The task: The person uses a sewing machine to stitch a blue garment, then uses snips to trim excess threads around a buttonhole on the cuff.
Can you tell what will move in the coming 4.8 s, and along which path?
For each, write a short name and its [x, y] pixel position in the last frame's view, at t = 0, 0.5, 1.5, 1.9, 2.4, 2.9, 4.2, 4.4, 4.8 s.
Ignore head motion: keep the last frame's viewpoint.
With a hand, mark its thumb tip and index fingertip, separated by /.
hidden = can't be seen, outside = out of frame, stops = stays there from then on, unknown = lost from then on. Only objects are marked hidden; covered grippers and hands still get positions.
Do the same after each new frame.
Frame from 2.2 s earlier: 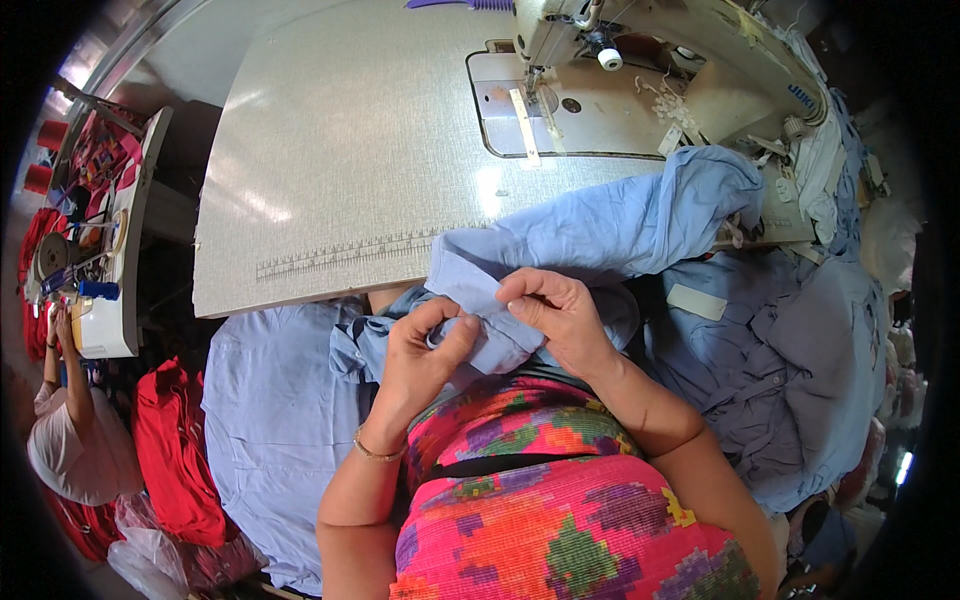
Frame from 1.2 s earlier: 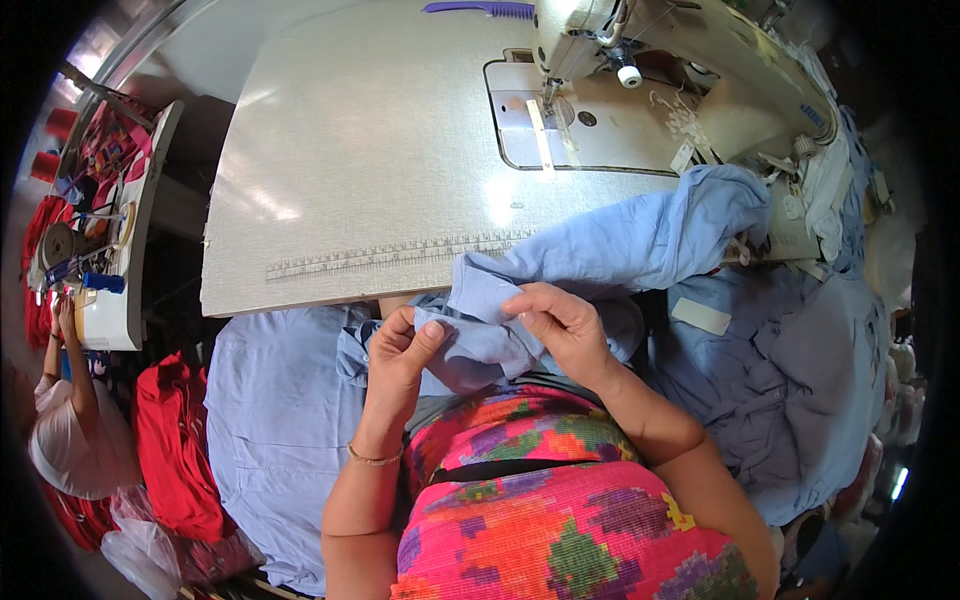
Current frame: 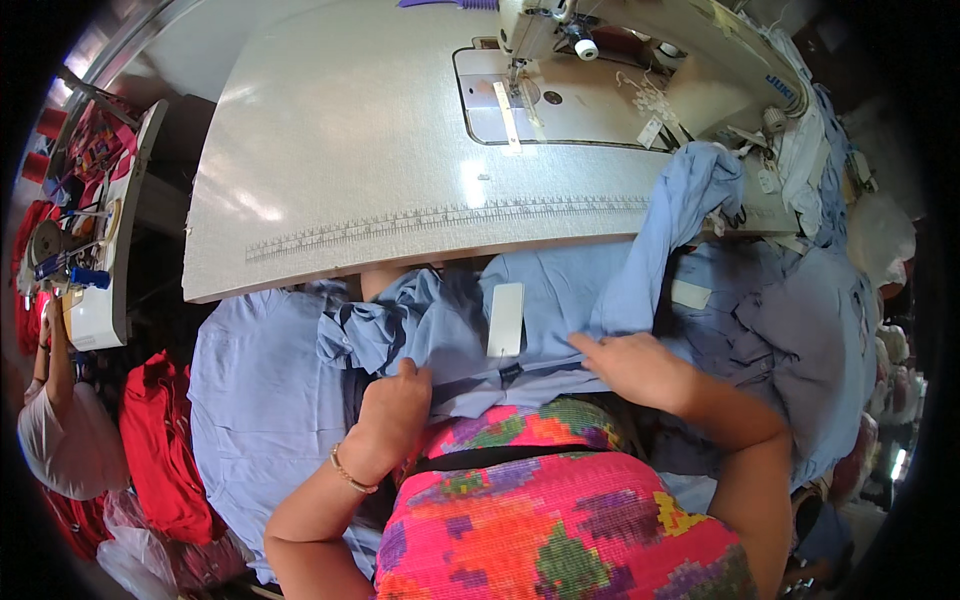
light blue shirt: [525, 322] [529, 319] [514, 113] [350, 214] [372, 175] [345, 173] [361, 176] stops
left hand: [420, 393]/[415, 382] [166, 328]/[144, 293] unknown
right hand: [585, 373]/[593, 366] [805, 203]/[819, 196] unknown

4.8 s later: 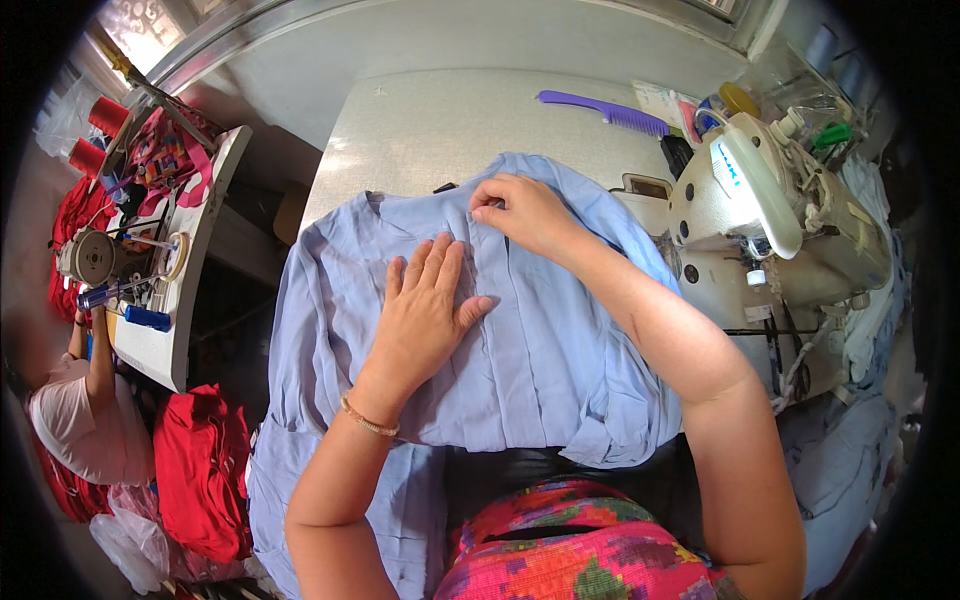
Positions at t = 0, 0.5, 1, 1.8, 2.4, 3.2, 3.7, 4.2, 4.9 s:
light blue shirt: [487, 318] [481, 318] [462, 316] [475, 321] [457, 437] [213, 585] [250, 560] [146, 524] [351, 527]
left hand: [490, 302]/[456, 249] [475, 308]/[447, 256] [392, 429]/[387, 423] [363, 438]/[377, 413] [172, 571]/[175, 509] unknown
right hand: [477, 217]/[480, 209] [479, 207]/[475, 206] [484, 200]/[473, 196] [554, 523]/[525, 505] [559, 562]/[506, 570] [371, 578]/[366, 563] [256, 519]/[247, 514] unknown

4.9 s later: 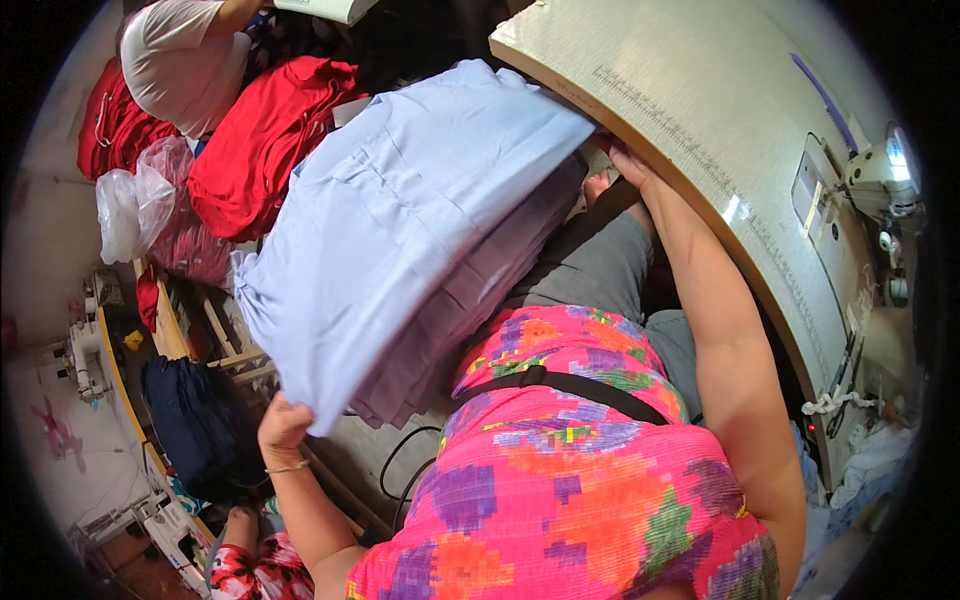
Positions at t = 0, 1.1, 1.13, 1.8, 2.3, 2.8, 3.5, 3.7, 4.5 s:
light blue shirt: [405, 232] [421, 229] [422, 228] [429, 204] [430, 228] [430, 227] [435, 216] stops
light blue shirt: [782, 522] [782, 522] [782, 522] [782, 522] [782, 522] [782, 522] [782, 522] [782, 522] [769, 546]
left hand: [303, 407]/[309, 374] [288, 299]/[281, 309] [285, 302]/[279, 313] [433, 237]/[430, 199] [351, 209]/[344, 186] [380, 201]/[380, 171] [375, 164]/[373, 140] [509, 127]/[531, 91] [768, 262]/[783, 249]
right hand: [627, 105]/[607, 98] [475, 330]/[473, 325] [477, 331]/[476, 327] [491, 300]/[470, 295] [475, 283]/[448, 261] [474, 289]/[451, 276] [565, 312]/[556, 306] [678, 315]/[673, 305] [745, 562]/[758, 563]

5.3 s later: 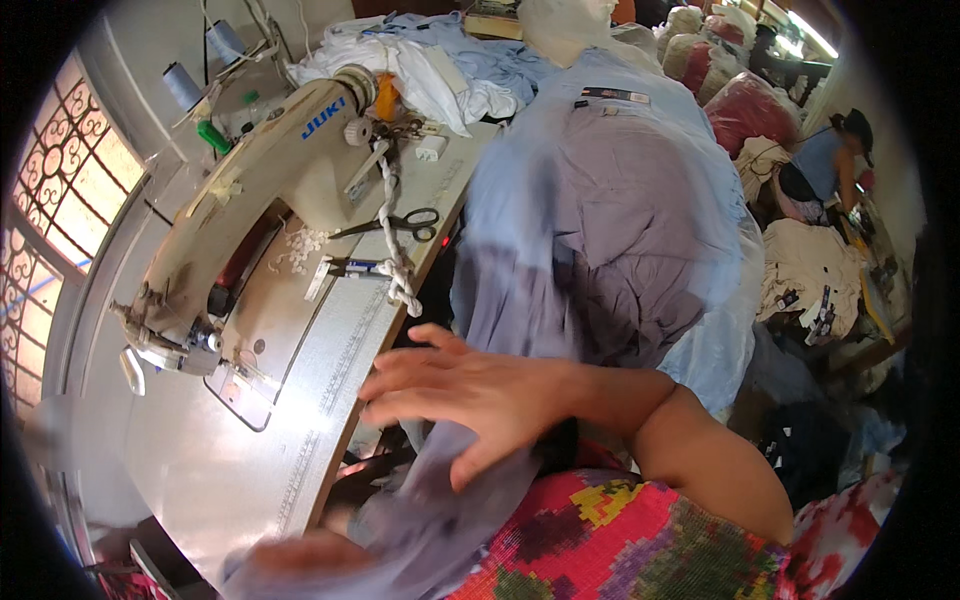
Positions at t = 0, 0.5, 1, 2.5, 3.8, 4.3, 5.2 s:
light blue shirt: [473, 390] [271, 538] [260, 482] [276, 506] [248, 496] [252, 493] [237, 490]
left hand: [425, 441]/[397, 393] [216, 549]/[202, 532] [243, 572]/[229, 558] [219, 558]/[200, 552] [272, 549]/[246, 547] [236, 526]/[216, 514] [256, 487]/[235, 479]
right hand: [448, 492]/[388, 460] [302, 422]/[289, 420] [281, 364]/[281, 357] [253, 432]/[238, 416] [244, 467]/[243, 450] [255, 469]/[244, 461] [250, 460]/[244, 441]

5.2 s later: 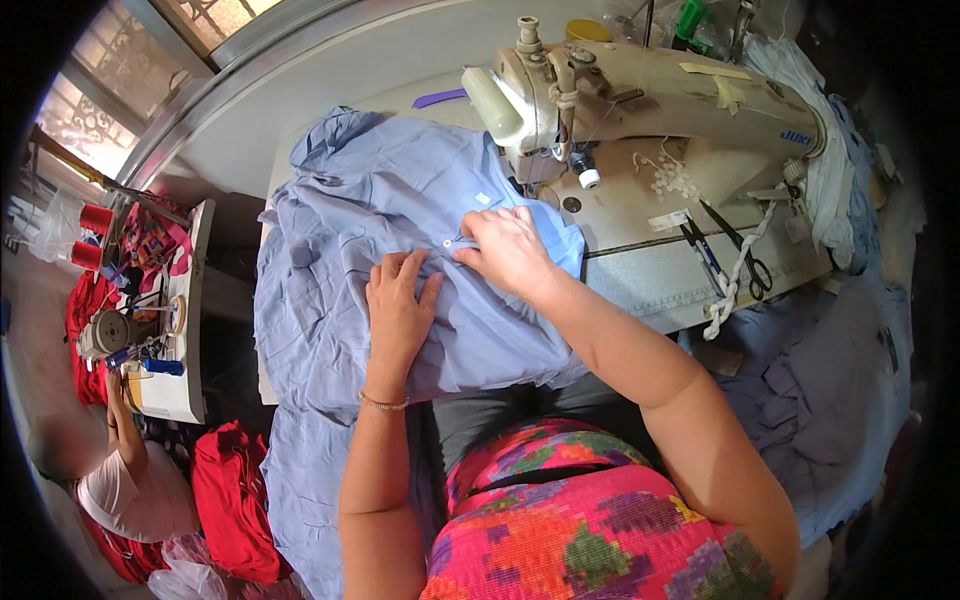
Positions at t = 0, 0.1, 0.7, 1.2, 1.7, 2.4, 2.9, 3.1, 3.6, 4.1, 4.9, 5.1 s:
small white paper strip: [669, 219] [669, 219] [669, 219] [669, 219] [669, 219] [669, 219] [666, 220] [667, 223] [689, 155] [688, 78] [701, 68] [701, 68]
left hand: [437, 279]/[424, 254] [436, 283]/[423, 258] [432, 299]/[426, 272] [503, 295]/[451, 244] [494, 287]/[457, 258] [476, 267]/[470, 260] [477, 265]/[479, 266] [477, 265]/[480, 269] [475, 267]/[477, 268] [485, 266]/[483, 281] [485, 267]/[486, 267] [482, 267]/[483, 263]
right hand: [457, 255]/[469, 237] [460, 259]/[475, 244] [477, 238]/[470, 219] [461, 290]/[439, 258] [455, 309]/[421, 256] [644, 230]/[639, 214] [666, 231]/[662, 215] [663, 229]/[663, 216] [698, 161]/[698, 149] [711, 92]/[701, 77] [709, 137]/[711, 113] [681, 246]/[676, 221]

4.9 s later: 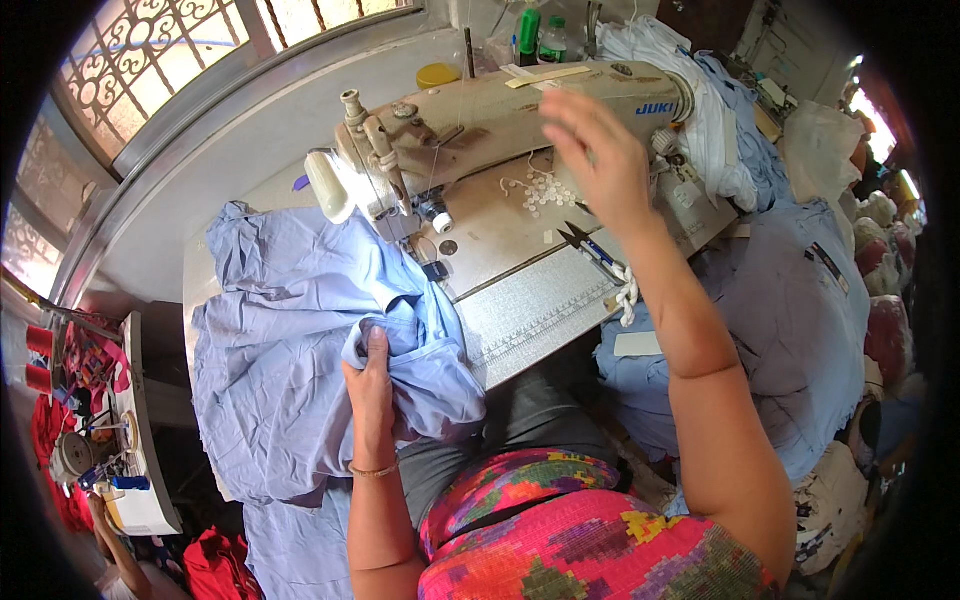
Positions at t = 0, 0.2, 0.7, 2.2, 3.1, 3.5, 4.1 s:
dark thread snips: [591, 249] [584, 248] [571, 245] [430, 323] [427, 325] [416, 332] [418, 331]
white braided fabric cord: [627, 288] [627, 288] [627, 288] [557, 249] stops
left hand: [377, 328]/[381, 327] [375, 329]/[377, 324] [410, 335]/[394, 320] [370, 328]/[372, 320] [391, 330]/[382, 325] stops
right hand: [545, 139]/[542, 116] [555, 253]/[543, 231] [591, 267]/[573, 242] [439, 332]/[433, 316] [425, 337]/[422, 322] stops

